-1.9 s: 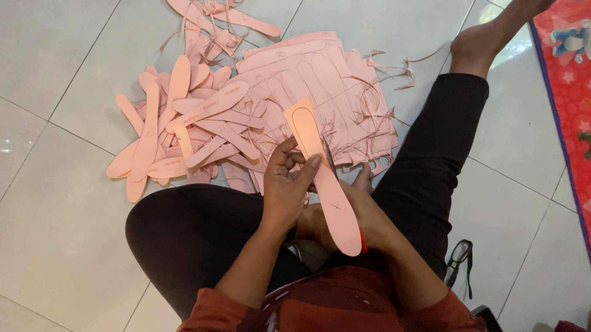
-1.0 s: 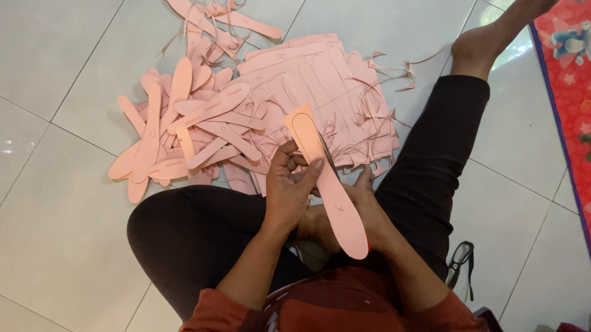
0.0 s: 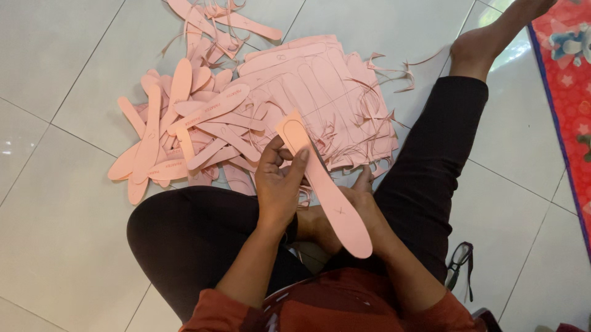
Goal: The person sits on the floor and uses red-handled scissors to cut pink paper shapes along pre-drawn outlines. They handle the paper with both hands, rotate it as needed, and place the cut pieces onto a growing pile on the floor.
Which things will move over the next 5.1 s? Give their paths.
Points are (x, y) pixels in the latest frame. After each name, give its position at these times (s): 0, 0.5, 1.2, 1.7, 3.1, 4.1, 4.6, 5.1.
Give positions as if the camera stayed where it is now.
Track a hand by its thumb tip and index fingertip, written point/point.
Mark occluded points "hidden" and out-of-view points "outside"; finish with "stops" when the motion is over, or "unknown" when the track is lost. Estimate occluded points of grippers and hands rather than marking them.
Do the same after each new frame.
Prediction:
pink paper shape marked with an X: (326, 186) (345, 210) (338, 205) (339, 222) (328, 226) (292, 226) (277, 193) (274, 192)
red-handled scissors: (332, 183) (346, 184) (344, 188) (345, 189) (349, 191) (351, 193) (342, 184) (349, 184)
left hand: (305, 154)/(296, 138) (329, 169)/(322, 150) (320, 160)/(317, 149) (327, 166)/(324, 149) (332, 175)/(331, 161) (309, 171)/(316, 162) (323, 162)/(330, 163) (326, 167)/(330, 166)
right hand: (331, 204)/(327, 186) (330, 203)/(326, 172) (336, 207)/(337, 196) (327, 208)/(329, 167) (338, 201)/(333, 170) (353, 201)/(353, 214) (338, 190)/(324, 197) (346, 191)/(331, 188)

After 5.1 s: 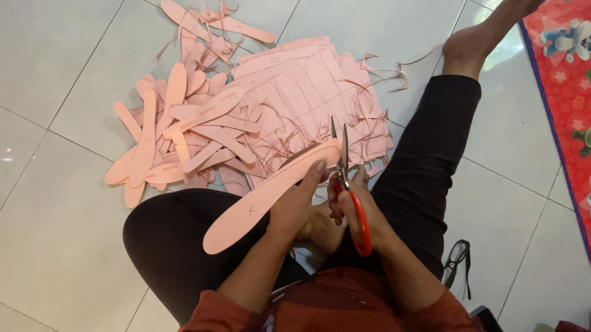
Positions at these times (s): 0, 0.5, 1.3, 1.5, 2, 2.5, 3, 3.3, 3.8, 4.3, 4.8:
pink paper shape marked with an X: (270, 194) (257, 185) (245, 151) (251, 151) (248, 136) (245, 123) (248, 116) (247, 115) (261, 94) (294, 105) (287, 102)
red-handled scissors: (344, 184) (344, 187) (338, 189) (342, 188) (343, 191) (340, 195) (340, 196) (339, 197) (336, 192) (342, 192) (341, 192)
left hand: (321, 167)/(325, 167) (312, 163)/(315, 163) (320, 159)/(312, 152) (325, 163)/(318, 156) (320, 162)/(312, 152) (312, 165)/(307, 155) (306, 167)/(301, 155) (305, 169)/(299, 153) (306, 150)/(300, 137) (325, 168)/(310, 138) (320, 164)/(306, 136)
right hand: (341, 191)/(327, 189) (341, 194)/(337, 210) (334, 202)/(317, 179) (338, 200)/(320, 181) (339, 199)/(335, 207) (337, 206)/(342, 213) (335, 208)/(344, 218) (335, 207)/(346, 219) (332, 205)/(333, 210) (333, 203)/(332, 198) (333, 200)/(335, 203)

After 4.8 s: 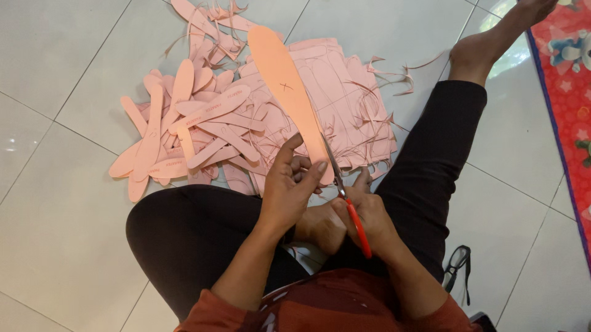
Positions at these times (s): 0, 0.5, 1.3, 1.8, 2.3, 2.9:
pink paper shape marked with an X: (294, 101) (285, 110) (299, 123) (303, 137) (316, 148) (311, 143)
left hand: (324, 165)/(310, 136) (304, 149)/(290, 128) (315, 160)/(303, 137) (315, 157)/(304, 137) (329, 168)/(319, 147) (324, 163)/(315, 144)
right hand: (336, 201)/(337, 205) (332, 204)/(338, 210) (333, 201)/(336, 203) (332, 206)/(330, 194) (337, 202)/(328, 176) (341, 193)/(333, 182)

